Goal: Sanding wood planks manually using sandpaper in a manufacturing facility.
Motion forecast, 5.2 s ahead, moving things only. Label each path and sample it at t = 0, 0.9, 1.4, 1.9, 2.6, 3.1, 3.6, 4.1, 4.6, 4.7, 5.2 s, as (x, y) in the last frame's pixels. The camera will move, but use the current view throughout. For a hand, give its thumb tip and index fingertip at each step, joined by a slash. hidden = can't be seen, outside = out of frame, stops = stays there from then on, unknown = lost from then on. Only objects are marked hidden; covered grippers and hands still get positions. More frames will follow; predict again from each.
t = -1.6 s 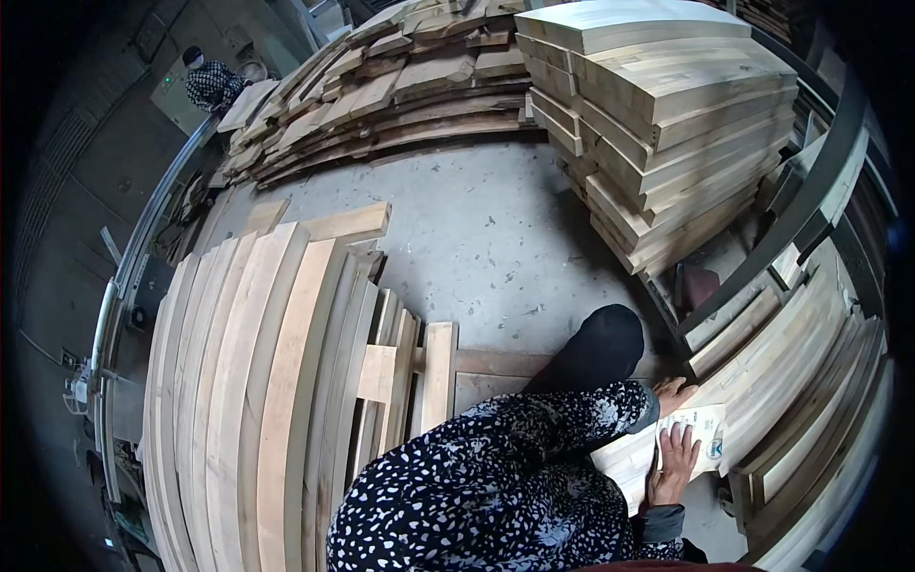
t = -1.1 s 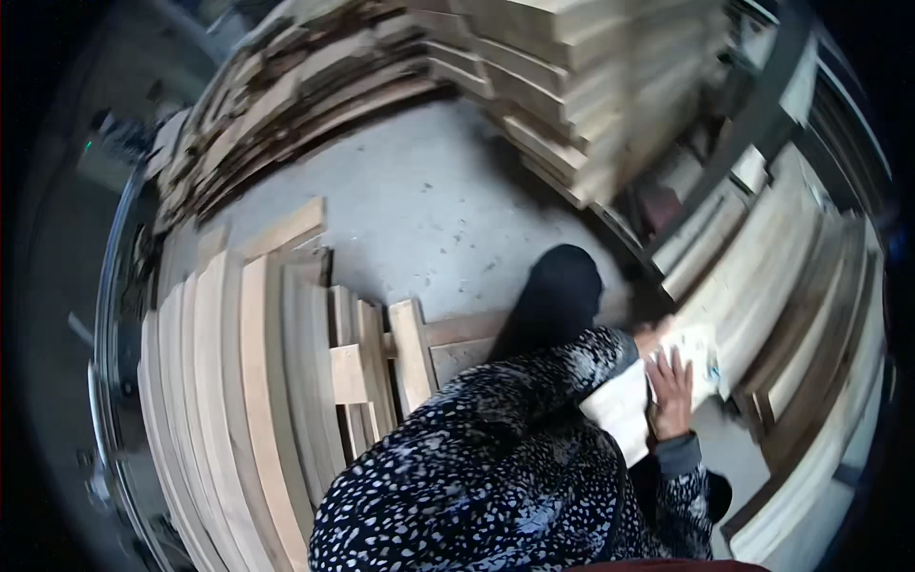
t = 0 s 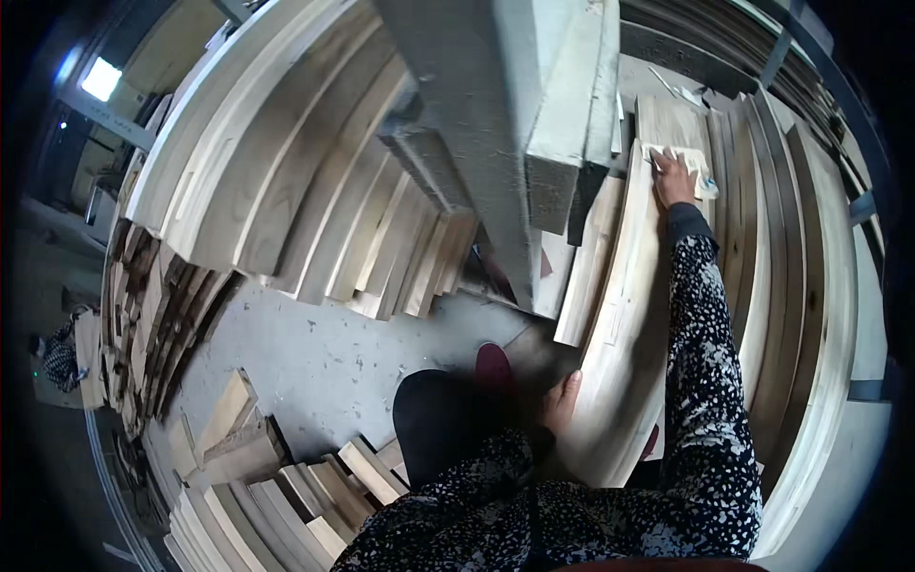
sandpaper sheet with blue print: (679, 172) (619, 481) (670, 417) (643, 418) (677, 406) (731, 337) (717, 309) (719, 195) (673, 212) (663, 228) (681, 215)
pale laminated wood plank: (636, 300) (643, 333) (645, 401) (638, 420) (624, 431) (649, 401) (651, 389) (637, 360) (614, 334) (611, 334) (622, 313)
left hand: (574, 373)/(577, 372) (584, 387)/(584, 375) (614, 458)/(613, 407) (560, 526)/(559, 467) (561, 524)/(563, 474) (555, 521)/(556, 468) (585, 483)/(597, 416) (545, 497)/(549, 433) (528, 466)/(524, 405) (525, 460)/(519, 401) (526, 454)/(520, 398)
right hand: (661, 174)/(651, 150) (604, 508)/(596, 491) (640, 449)/(643, 427) (611, 456)/(603, 434) (652, 436)/(647, 412) (700, 363)/(693, 335) (690, 325)/(688, 297) (687, 199)/(684, 184) (660, 226)/(659, 209) (651, 234)/(649, 215) (669, 209)/(670, 191)

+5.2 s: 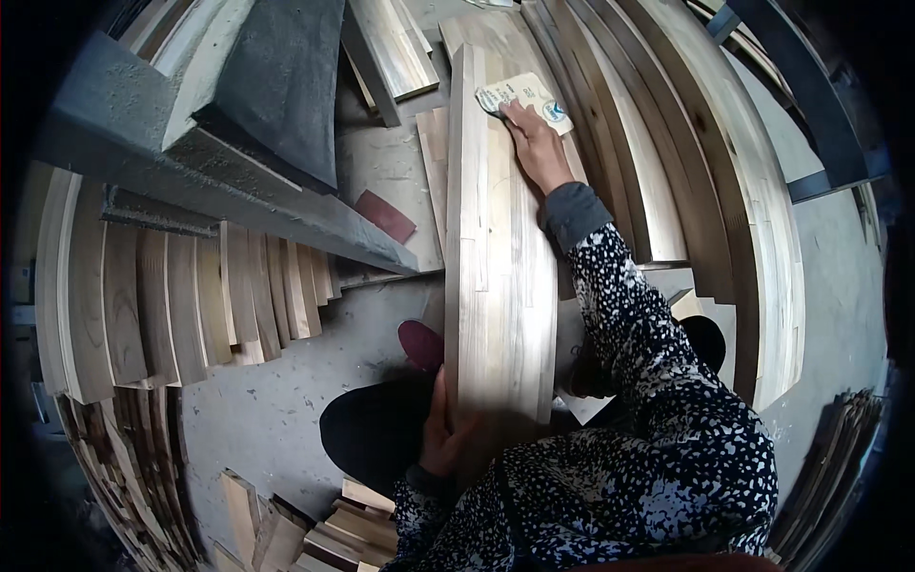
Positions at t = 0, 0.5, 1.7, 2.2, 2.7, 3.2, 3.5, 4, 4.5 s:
sandpaper sheet with blue print: (523, 106) (516, 67) (557, 311) (534, 406) (567, 396) (554, 375) (560, 281) (539, 218) (593, 358)
pale laminated wood plank: (502, 229) (476, 240) (520, 294) (526, 336) (543, 340) (539, 302) (535, 288) (537, 283) (531, 234)
left hand: (480, 412)/(445, 362) (478, 404)/(439, 357) (464, 367)/(472, 341) (456, 367)/(474, 349) (473, 327)/(494, 320) (467, 295)/(502, 292) (460, 293)/(493, 285) (476, 296)/(507, 290) (495, 301)/(496, 289)
right hand: (508, 107)/(501, 89) (509, 69)/(512, 67) (549, 344)/(529, 329) (529, 440)/(505, 433) (569, 423)/(546, 420) (550, 404)/(531, 392) (545, 310)/(526, 292) (534, 239)/(513, 228) (592, 404)/(577, 388)

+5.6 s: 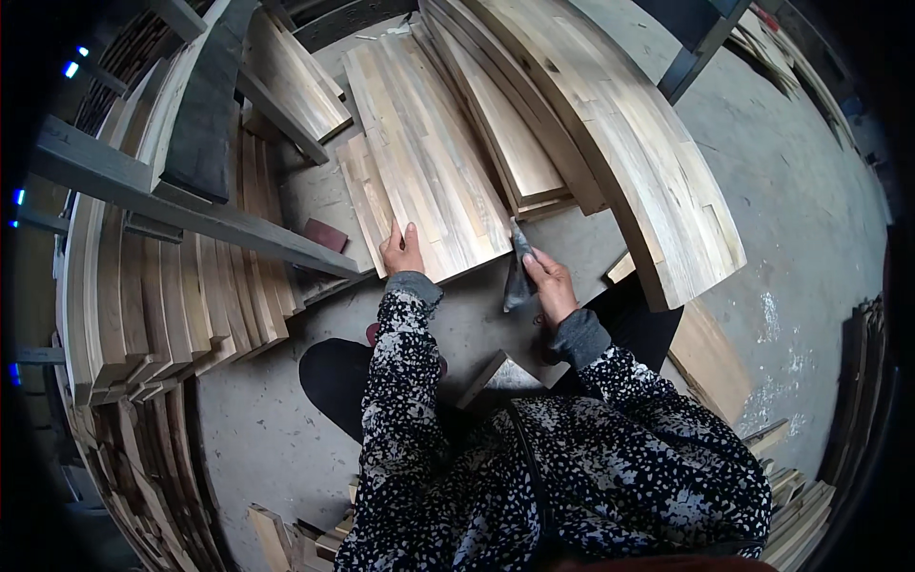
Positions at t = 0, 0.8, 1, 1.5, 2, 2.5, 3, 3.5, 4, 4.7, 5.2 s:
sandpaper sheet with blue print: (519, 269) (729, 195) (721, 182) (683, 236) (654, 248) (721, 401) (734, 427) (665, 409) (656, 402) (677, 299) (653, 257)
laminated wood plank with dark knots: (629, 129) (633, 151) (625, 159) (583, 226) (550, 211) (660, 213) (769, 330) (679, 354) (674, 343) (664, 292) (655, 289)
left hand: (410, 227)/(392, 222) (660, 226)/(627, 204) (630, 222)/(608, 195) (542, 349)/(542, 302) (529, 358)/(527, 323) (563, 443)/(556, 375) (644, 410)/(660, 353) (635, 351)/(633, 346) (612, 283)/(635, 306) (651, 210)/(646, 219) (629, 203)/(626, 221)
right hand: (530, 259)/(524, 248) (747, 213)/(734, 199) (730, 208)/(711, 195) (676, 270)/(650, 256) (619, 265)/(610, 242) (675, 422)/(709, 363) (725, 421)/(727, 387) (665, 389)/(656, 374) (671, 387)/(663, 369) (657, 309)/(668, 283) (634, 276)/(640, 243)

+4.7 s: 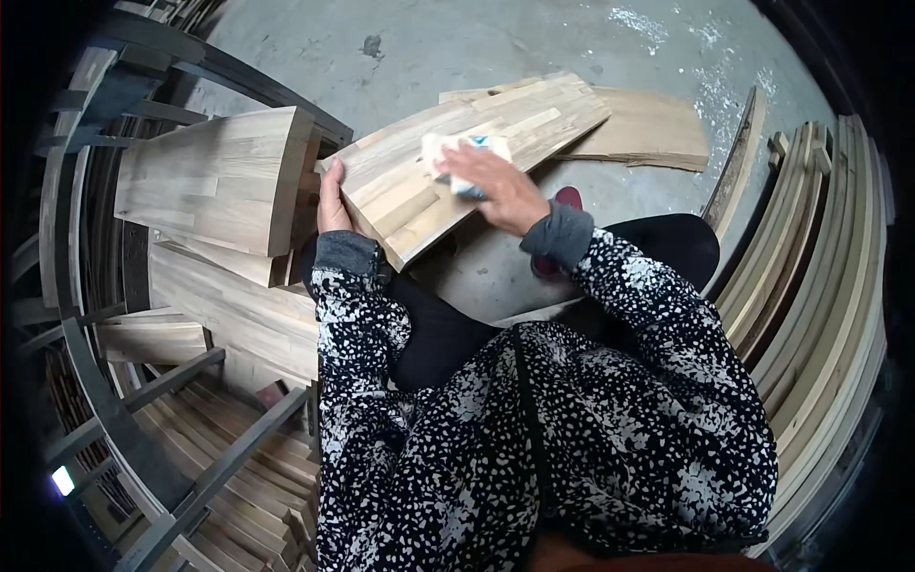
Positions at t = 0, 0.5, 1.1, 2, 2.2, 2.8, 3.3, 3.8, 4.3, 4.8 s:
sandpaper sheet with blue print: (466, 163) (399, 168) (420, 154) (550, 139) (495, 136) (556, 79) (553, 72) (516, 75) (551, 116) (577, 122)
laminated wood plank with dark knots: (465, 160) (458, 158) (463, 160) (483, 153) (483, 145) (459, 110) (419, 108) (395, 118) (402, 132) (413, 133)
left hand: (335, 158)/(361, 150) (322, 174)/(358, 168) (347, 171)/(352, 172) (343, 149)/(317, 109) (326, 140)/(298, 86) (291, 33)/(275, 13) (211, 12)/(234, 12) (161, 6)/(179, 5) (183, 78)/(201, 75) (207, 85)/(224, 83)
right hand: (461, 193)/(439, 166) (398, 207)/(374, 177) (409, 188)/(386, 167) (522, 157)/(523, 123) (470, 188)/(460, 140) (533, 98)/(536, 66) (543, 84)/(545, 64) (488, 101)/(494, 66) (531, 117)/(538, 106) (552, 116)/(554, 106)

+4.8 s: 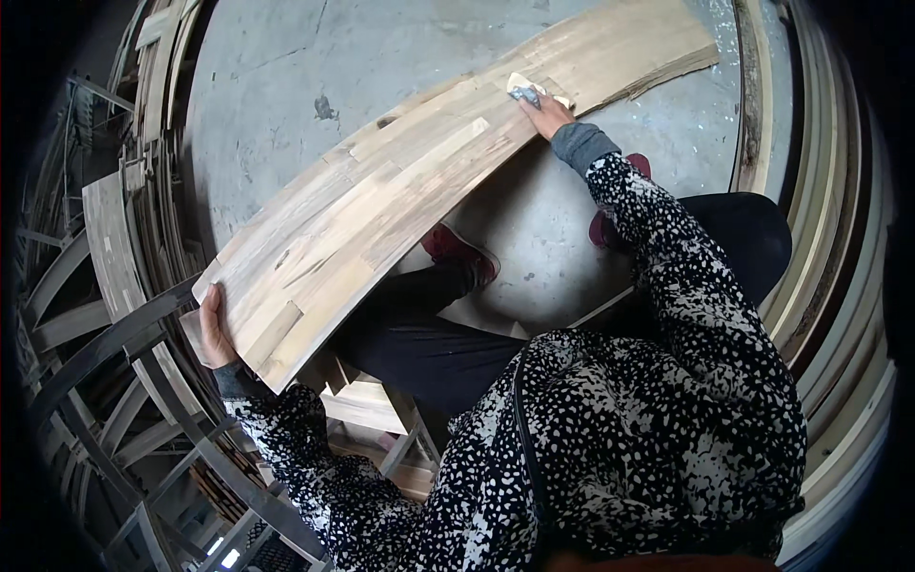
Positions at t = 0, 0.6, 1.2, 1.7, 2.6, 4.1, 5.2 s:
sandpaper sheet with blue print: (536, 94) (479, 108) (399, 229) (494, 121) (454, 201) (611, 103) (619, 74)
laminated wood plank with dark knots: (383, 207) (382, 219) (375, 218) (377, 216) (444, 323) (458, 225) (419, 156)
left hand: (200, 298)/(210, 280) (209, 306)/(219, 291) (205, 309)/(215, 294) (202, 299)/(216, 284) (326, 418)/(186, 307) (276, 333)/(184, 284) (195, 295)/(160, 259)
right hand: (505, 105)/(504, 89) (459, 133)/(452, 105) (413, 246)/(385, 218) (478, 147)/(476, 121) (495, 271)/(470, 217) (599, 115)/(593, 97) (602, 77)/(606, 76)

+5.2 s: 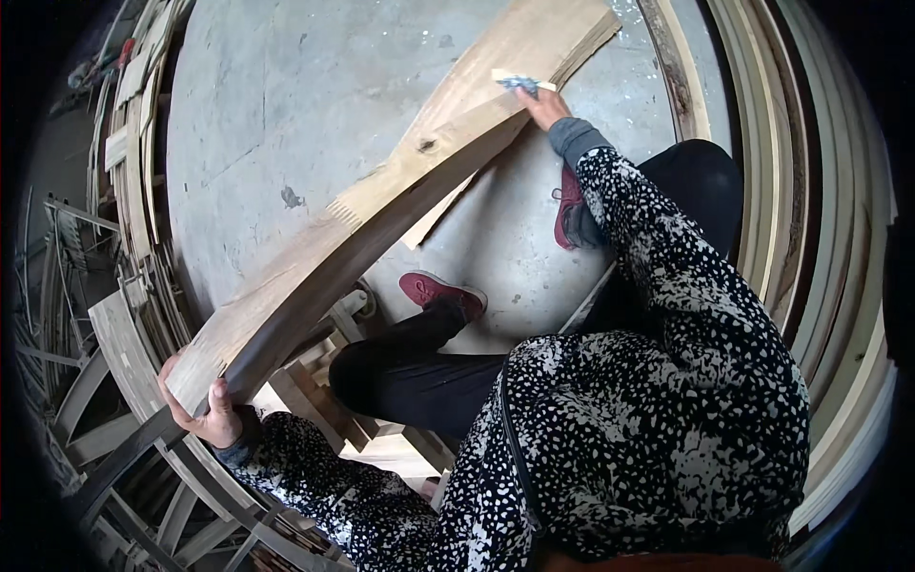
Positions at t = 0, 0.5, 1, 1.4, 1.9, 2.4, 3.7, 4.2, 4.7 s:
sandpaper sheet with blue print: (523, 83) (443, 120) (471, 111) (440, 137) (476, 211) (530, 132) (351, 291) (345, 259) (406, 162)
laminated wood plank with dark knots: (357, 229) (359, 236) (357, 246) (349, 269) (352, 296) (410, 160) (405, 194) (409, 194) (415, 196)
left hand: (210, 382)/(177, 358) (221, 384)/(187, 361) (235, 387)/(198, 369) (246, 382)/(200, 368) (311, 413)/(216, 384) (434, 309)/(350, 251) (285, 254)/(310, 241) (274, 257)/(304, 239) (272, 255)/(299, 240)
right hand: (508, 92)/(514, 90) (459, 129)/(453, 109) (479, 116)/(479, 100) (441, 159)/(441, 134) (450, 214)/(426, 173) (522, 111)/(509, 90) (381, 303)/(329, 299) (348, 278)/(315, 261) (387, 189)/(372, 166)

